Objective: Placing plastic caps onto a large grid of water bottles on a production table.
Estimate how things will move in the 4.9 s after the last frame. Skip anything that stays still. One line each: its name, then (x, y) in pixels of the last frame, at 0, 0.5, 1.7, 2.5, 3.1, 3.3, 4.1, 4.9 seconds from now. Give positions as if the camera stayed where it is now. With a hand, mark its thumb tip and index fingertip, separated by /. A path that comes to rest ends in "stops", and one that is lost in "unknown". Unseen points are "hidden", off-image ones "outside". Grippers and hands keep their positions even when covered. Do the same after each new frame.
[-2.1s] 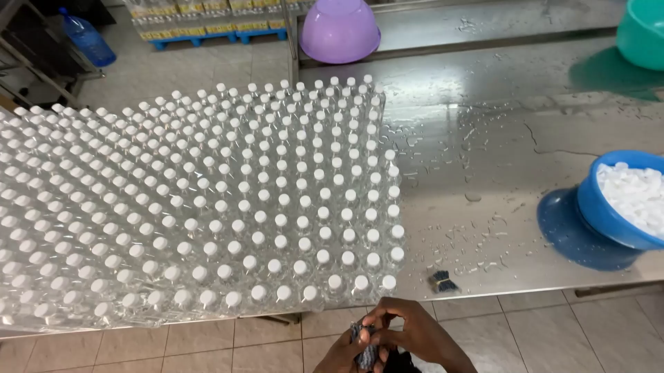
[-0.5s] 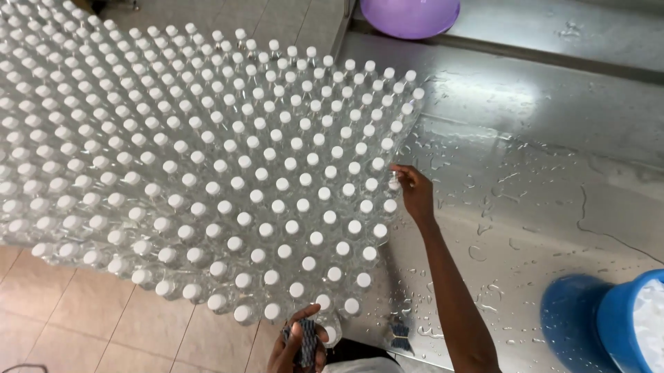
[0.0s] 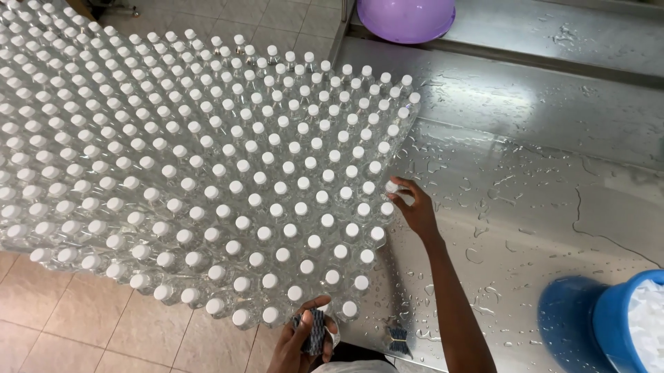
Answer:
bundle of dark patterned plastic cap seals: (312, 332) (295, 321) (316, 323) (287, 323) (296, 324) (295, 321) (290, 324) (289, 324)
left hand: (306, 312)/(327, 300) (284, 302)/(310, 292) (320, 309)/(342, 293) (287, 308)/(306, 294) (299, 307)/(317, 294) (298, 305)/(316, 293) (293, 311)/(312, 296) (293, 309)/(310, 294)
right hand: (390, 196)/(393, 180) (384, 193)/(394, 176) (337, 300)/(339, 281) (391, 207)/(382, 200) (376, 214)/(392, 194) (377, 214)/(384, 199) (385, 219)/(403, 194) (382, 194)/(391, 174)

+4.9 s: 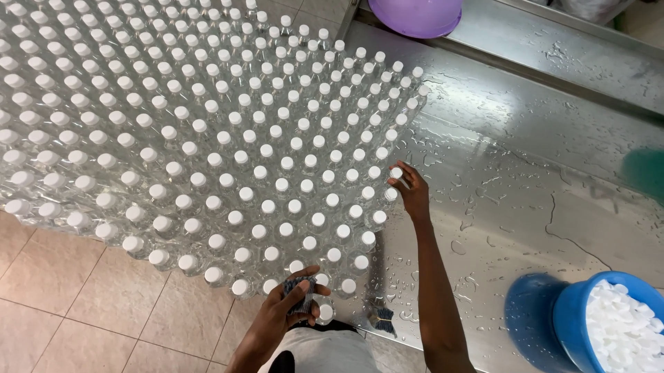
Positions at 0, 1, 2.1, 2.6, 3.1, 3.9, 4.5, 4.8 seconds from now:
bundle of dark patterned plastic cap seals: (299, 295) (313, 302) (282, 303) (285, 301) (288, 300) (308, 305) (291, 306) (276, 309)
left hand: (305, 281)/(319, 269) (322, 292)/(339, 284) (284, 290)/(299, 274) (289, 288)/(303, 273) (292, 286)/(306, 271) (319, 296)/(335, 278) (293, 292)/(310, 275) (278, 294)/(295, 276)
right hand: (388, 179)/(397, 161) (323, 295)/(324, 282) (384, 144)/(379, 141) (384, 161)/(376, 150) (380, 166)/(374, 148) (316, 299)/(333, 291) (377, 168)/(373, 163) (371, 166)/(366, 162)

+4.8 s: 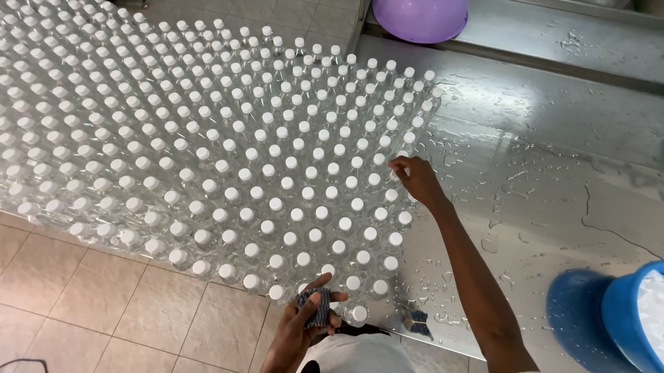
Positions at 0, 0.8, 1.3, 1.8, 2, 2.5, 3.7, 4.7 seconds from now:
bundle of dark patterned plastic cap seals: (314, 308) (320, 301) (333, 295) (347, 308) (345, 301) (325, 302) (332, 300) (331, 300)
left hand: (315, 293)/(329, 277) (323, 288)/(337, 274) (336, 280)/(349, 267) (355, 294)/(371, 285) (350, 287)/(363, 272) (326, 288)/(341, 272) (336, 286)/(349, 274) (335, 289)/(350, 283)
right hand: (393, 168)/(388, 165) (390, 184)/(391, 170) (373, 253)/(366, 233) (361, 298)/(358, 284) (367, 278)/(366, 265) (390, 180)/(385, 178) (397, 202)/(384, 195) (341, 289)/(337, 275)

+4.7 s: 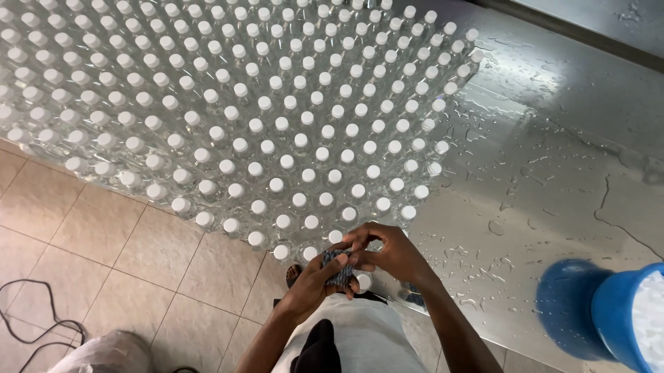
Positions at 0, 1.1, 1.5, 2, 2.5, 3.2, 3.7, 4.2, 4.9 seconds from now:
bundle of dark patterned plastic cap seals: (337, 266) (314, 277) (320, 276) (315, 275) (320, 267) (338, 269) (330, 266) (318, 267) (325, 270)
left hand: (344, 256)/(359, 251) (314, 262)/(329, 247) (322, 262)/(336, 248) (316, 261)/(331, 246) (321, 254)/(337, 240) (346, 258)/(359, 262) (334, 252)/(349, 236) (319, 255)/(336, 236) (330, 256)/(343, 240)
right hand: (349, 256)/(346, 241) (401, 130)/(404, 131) (404, 129)/(395, 114) (403, 130)/(395, 122) (407, 129)/(392, 119) (342, 275)/(333, 252) (366, 217)/(369, 204) (391, 129)/(387, 128) (397, 133)/(393, 126)

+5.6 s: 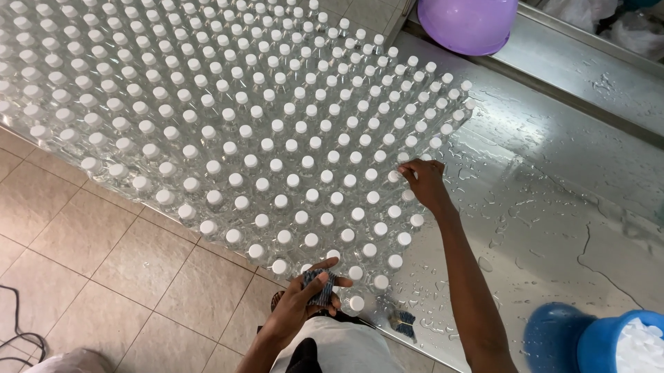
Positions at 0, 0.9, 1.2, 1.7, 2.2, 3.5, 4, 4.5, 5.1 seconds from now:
bundle of dark patterned plastic cap seals: (319, 287) (318, 287) (323, 283) (336, 290) (333, 287) (333, 286) (332, 284) (344, 284) (350, 295)
left hand: (324, 273)/(337, 260) (325, 273)/(337, 260) (325, 269)/(341, 258) (346, 277)/(363, 266) (341, 276)/(354, 263) (340, 274)/(351, 260) (340, 272)/(352, 259) (352, 272)/(365, 260) (360, 287)/(372, 263)
right hand: (401, 170)/(399, 172) (390, 181)/(390, 170) (393, 189)/(395, 172) (345, 292)/(350, 277) (407, 226)/(413, 212) (415, 222)/(422, 214) (411, 222)/(423, 210) (427, 231)/(442, 217) (363, 283)/(363, 265)

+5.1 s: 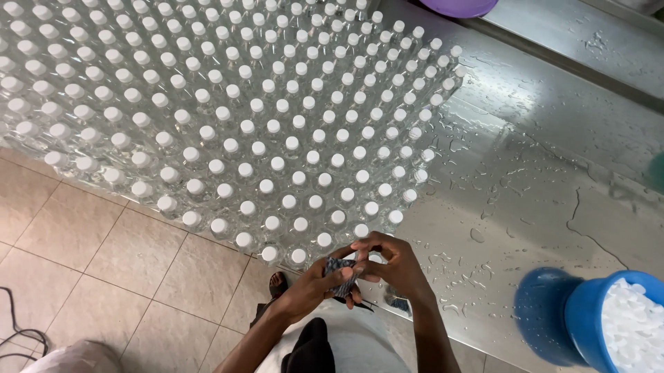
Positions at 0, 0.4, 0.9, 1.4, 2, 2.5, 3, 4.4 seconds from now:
bundle of dark patterned plastic cap seals: (341, 278) (318, 272) (309, 269) (318, 271) (318, 273) (327, 274) (307, 274) (253, 296)
left hand: (351, 270)/(363, 245) (322, 260)/(333, 239) (314, 258)/(325, 238) (324, 260)/(336, 241) (324, 262)/(337, 243) (334, 265)/(349, 262) (309, 260)/(324, 243) (254, 283)/(276, 266)
right hand: (354, 265)/(354, 247) (385, 186)/(390, 180) (389, 194)/(389, 188) (387, 198)/(386, 177) (387, 206)/(389, 188) (334, 270)/(341, 260) (369, 186)/(369, 181) (361, 183)/(366, 146)

